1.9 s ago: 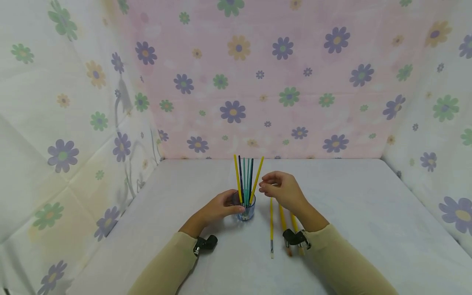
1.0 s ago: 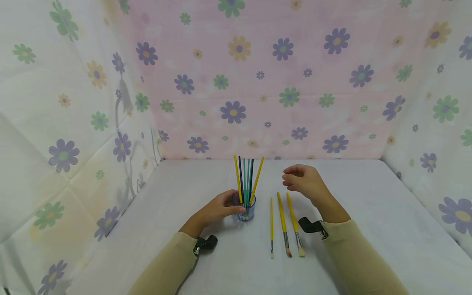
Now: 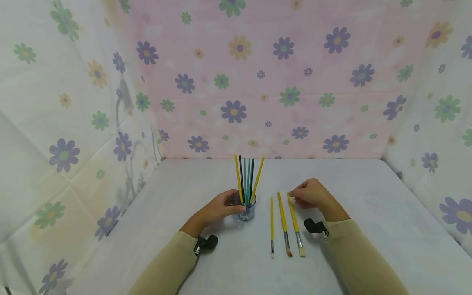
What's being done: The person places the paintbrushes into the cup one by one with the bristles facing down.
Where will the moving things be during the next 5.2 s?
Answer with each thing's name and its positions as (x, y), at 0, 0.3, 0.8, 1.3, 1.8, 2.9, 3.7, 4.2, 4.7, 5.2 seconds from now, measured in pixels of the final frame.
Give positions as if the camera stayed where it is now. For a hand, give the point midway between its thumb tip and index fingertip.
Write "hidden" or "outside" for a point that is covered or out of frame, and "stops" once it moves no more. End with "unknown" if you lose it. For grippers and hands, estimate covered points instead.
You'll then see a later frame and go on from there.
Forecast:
wide yellow paintbrush with pale bristles: (296, 225) (296, 225) (295, 225) (295, 225) (296, 223) (293, 203) (286, 183) (282, 173) (273, 175) (266, 180)
right hand: (287, 194) (286, 200) (285, 205) (285, 205) (286, 202) (285, 181) (287, 166) (286, 159) (278, 161) (268, 168)

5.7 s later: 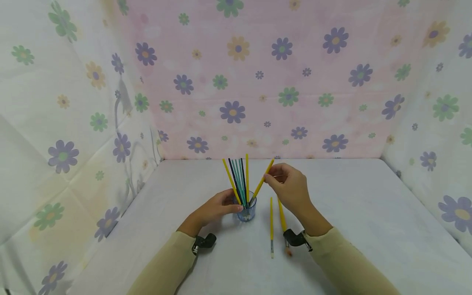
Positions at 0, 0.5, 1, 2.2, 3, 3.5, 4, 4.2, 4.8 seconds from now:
right hand: (261, 174) (259, 177) (261, 177) (269, 175) (278, 190) (277, 200) (278, 206) stops

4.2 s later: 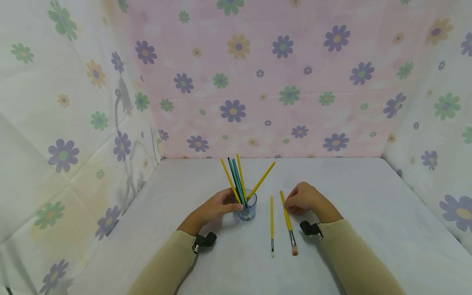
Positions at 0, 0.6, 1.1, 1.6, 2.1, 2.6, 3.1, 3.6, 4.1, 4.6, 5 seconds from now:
yellow paintbrush with brown bristles: (288, 222) (289, 222) (291, 221) (292, 218) (293, 213) (293, 205) (290, 196) (290, 189) (288, 176) (282, 169) (275, 173)
right hand: (281, 204) (281, 207) (283, 206) (285, 204) (285, 198) (285, 189) (285, 179) (286, 172) (287, 163) (283, 159) (276, 163)

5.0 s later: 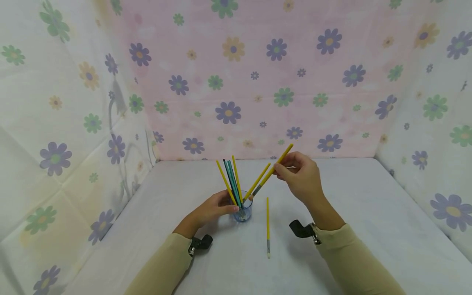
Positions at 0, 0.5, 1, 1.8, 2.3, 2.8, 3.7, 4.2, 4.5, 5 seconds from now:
yellow paintbrush with brown bristles: (270, 174) (262, 180) (258, 184) stops
thin yellow paintbrush: (268, 227) (268, 227) (268, 227) (268, 227) (268, 227) (268, 227) (268, 228) (273, 227) (273, 228) (282, 223)
right hand: (272, 164) (263, 170) (258, 175) (255, 180) (256, 180) (257, 179) (262, 211) (272, 209) (269, 213) (275, 211)

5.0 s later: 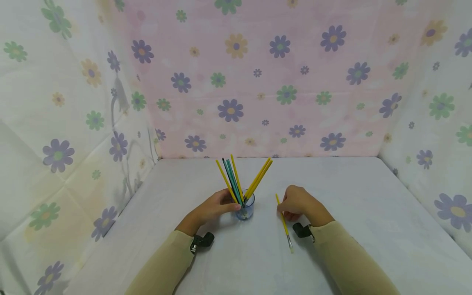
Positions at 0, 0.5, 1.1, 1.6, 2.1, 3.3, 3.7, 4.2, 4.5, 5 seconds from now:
thin yellow paintbrush: (284, 222) (284, 222) (284, 219) (288, 208) (287, 193) (275, 171) (268, 177) (262, 183) (259, 186) (257, 185)
right hand: (277, 210) (276, 212) (277, 208) (281, 197) (284, 180) (274, 164) (267, 168) (259, 176) (257, 179) (255, 182)

